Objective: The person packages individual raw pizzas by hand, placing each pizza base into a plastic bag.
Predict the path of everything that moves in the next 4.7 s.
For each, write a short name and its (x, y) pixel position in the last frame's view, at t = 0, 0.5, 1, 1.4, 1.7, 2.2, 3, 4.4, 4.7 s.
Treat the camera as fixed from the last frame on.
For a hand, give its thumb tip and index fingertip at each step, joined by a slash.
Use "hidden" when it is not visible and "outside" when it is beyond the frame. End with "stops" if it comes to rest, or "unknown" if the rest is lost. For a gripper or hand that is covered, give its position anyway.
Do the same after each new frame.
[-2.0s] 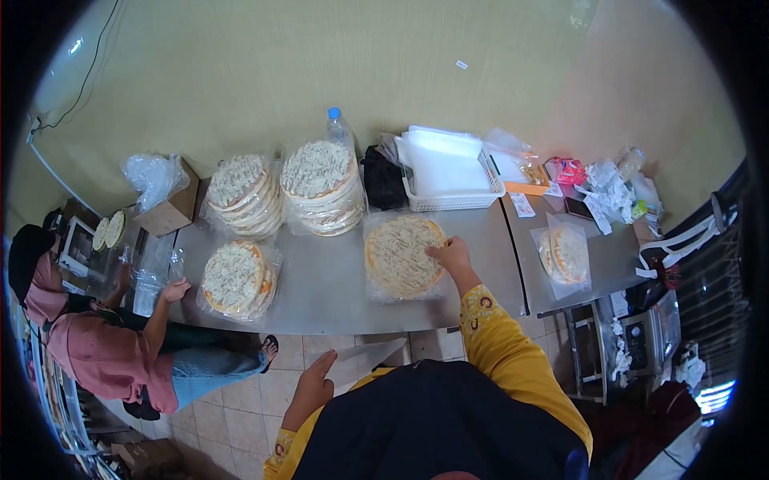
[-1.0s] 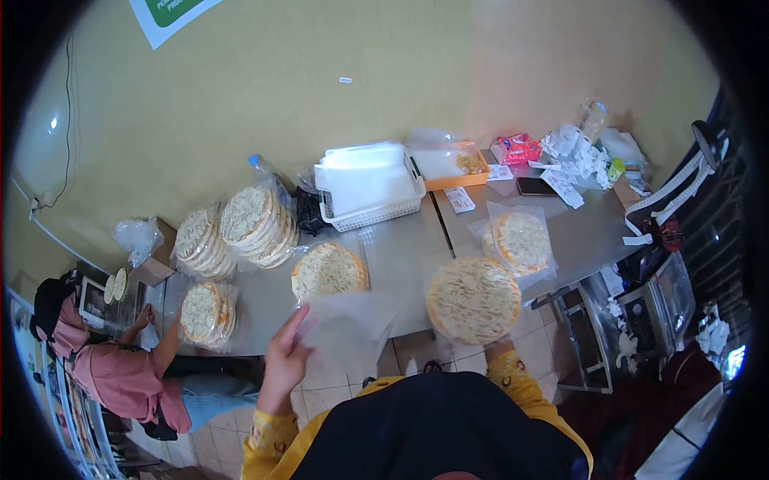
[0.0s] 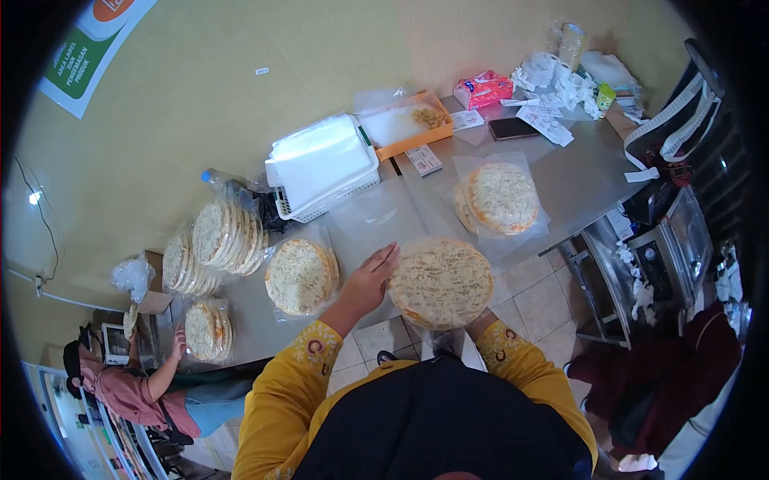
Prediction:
raw cheese pizza: (441, 283) (435, 263) (422, 254) (416, 258) (408, 265) (376, 284) (409, 238) (568, 180) (568, 180)
clear plastic bag: (382, 230) (378, 243) (391, 255) (399, 258) (406, 263) (381, 281) (410, 240) (567, 182) (567, 182)
left hand: (378, 278)/(396, 248) (382, 276)/(379, 274) (408, 292)/(402, 294) (399, 298)/(395, 298) (381, 313)/(377, 312) (360, 338)/(356, 334) (423, 298)/(421, 295) (399, 121)/(389, 107) (445, 131)/(438, 110)
right hand: (473, 263)/(445, 256) (463, 246)/(434, 238) (450, 235)/(421, 225) (453, 240)/(423, 227) (430, 269)/(417, 254) (390, 299)/(387, 285) (429, 246)/(417, 241) (551, 360)/(549, 363) (555, 349)/(553, 349)

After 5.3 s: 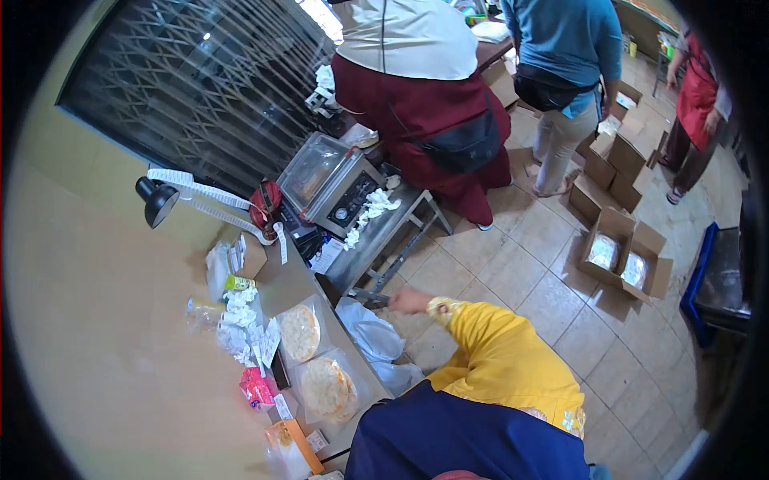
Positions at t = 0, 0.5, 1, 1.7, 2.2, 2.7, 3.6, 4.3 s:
clear plastic bag: hidden (294, 424) (296, 393) (375, 351) (390, 383) (390, 377) outside outside
left hand: (270, 448)/(258, 435) (267, 448)/(256, 426) (257, 430)/(260, 409) (336, 397)/(325, 386) (364, 400)/(365, 394) (353, 404)/(358, 386) outside outside
right hand: (395, 312)/(398, 312) (332, 383)/(329, 397) (336, 375)/(333, 386) (368, 372)/(368, 360) (370, 398)/(377, 386) (385, 365)/(378, 362) outside outside

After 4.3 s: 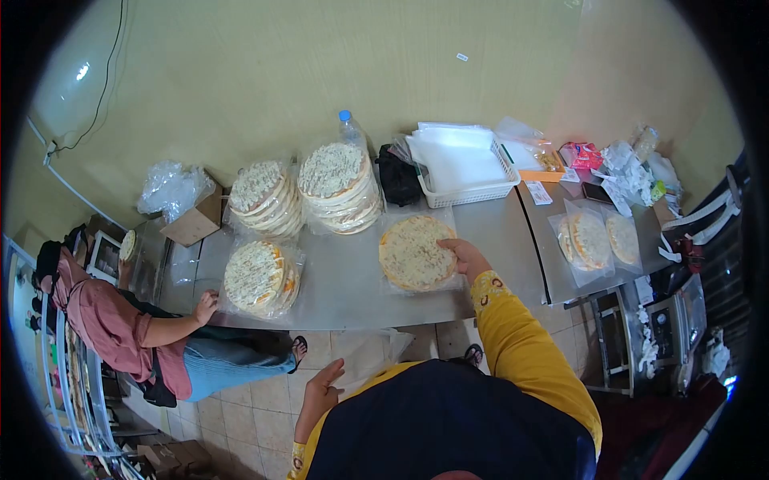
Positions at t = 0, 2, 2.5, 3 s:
raw cheese pizza: (418, 252) hidden hidden (521, 271)
clear plastic bag: (370, 356) (545, 242) (529, 244) (511, 269)
left hand: (335, 391)/(341, 362) (534, 261)/(547, 241) (522, 268)/(522, 262) (518, 297)/(515, 296)

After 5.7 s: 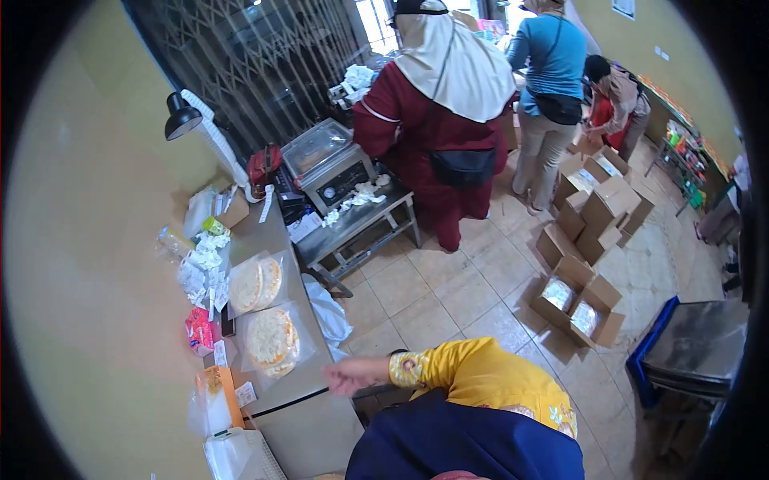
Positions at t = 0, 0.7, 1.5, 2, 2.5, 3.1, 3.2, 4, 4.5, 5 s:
raw cheese pizza: outside outside outside outside outside outside outside outside outside (296, 434)
clear plastic bag: hidden (388, 341) (482, 237) (437, 288) (459, 324) (435, 474) outside outside outside outside
left hand: outside (370, 403)/(373, 409) (459, 264)/(439, 246) (459, 296)/(452, 296) (451, 365)/(445, 357) outside outside outside outside outside
right hand: (323, 369)/(329, 383) (417, 310)/(404, 321) (474, 273)/(469, 266) (471, 284)/(472, 286) (442, 329)/(443, 310) (411, 448)/(398, 450) outside/(363, 478) outside outside (277, 426)/(275, 441)

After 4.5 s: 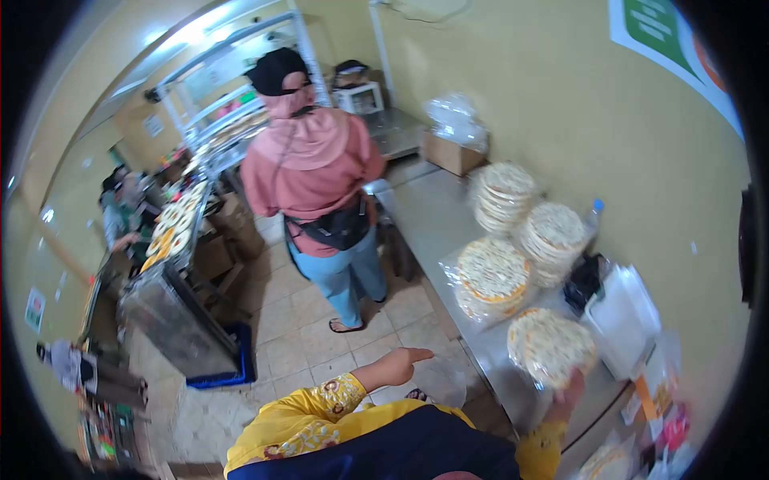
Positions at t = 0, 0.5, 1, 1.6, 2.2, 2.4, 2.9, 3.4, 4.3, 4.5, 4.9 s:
raw cheese pizza: (552, 348) (578, 433) outside (560, 456) (557, 430) (556, 422) (552, 403) (566, 428) outside stops
clear plastic bag: (423, 384) (494, 375) (590, 408) (594, 406) (576, 399) (575, 404) (556, 401) (565, 431) outside stops
left hand: (406, 366)/(432, 355) (475, 368)/(509, 337) (597, 399)/(624, 384) (578, 407)/(600, 415) (565, 405)/(566, 402) (553, 418)/(554, 415) (533, 416)/(534, 413) (517, 451)/(519, 449) (603, 323)/(600, 302) (601, 311)/(597, 301) (625, 296)/(615, 297)
right hand: (569, 369)/(568, 350) (597, 440)/(600, 417) outside/(600, 473) (577, 472)/(584, 451) unknown

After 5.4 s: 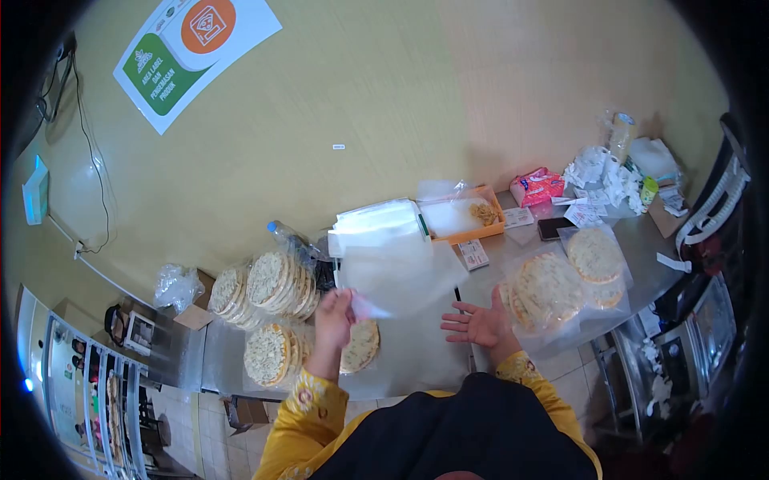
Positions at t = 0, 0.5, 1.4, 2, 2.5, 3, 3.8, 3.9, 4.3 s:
raw cheese pizza: (358, 344) (358, 344) (358, 344) (358, 344) (358, 344) (358, 344) (341, 340) (340, 339) (358, 332)
clear plastic bag: (399, 278) (378, 388) (354, 431) (339, 436) (333, 432) (352, 419) (337, 425) (324, 423) (281, 417)
left hand: (345, 291)/(352, 294) (337, 409)/(337, 403) (328, 436)/(326, 434) (306, 445)/(309, 436) (310, 440)/(320, 433) (325, 444)/(329, 427) (318, 465)/(314, 445) (310, 464)/(306, 444) (253, 456)/(244, 430)
right hand: (491, 288)/(453, 305) (403, 381)/(400, 379) (352, 434)/(358, 430) (322, 428)/(342, 424) (339, 440)/(341, 434) (369, 350)/(377, 337) (343, 330)/(340, 328) (342, 331)/(337, 328) (382, 306)/(361, 310)

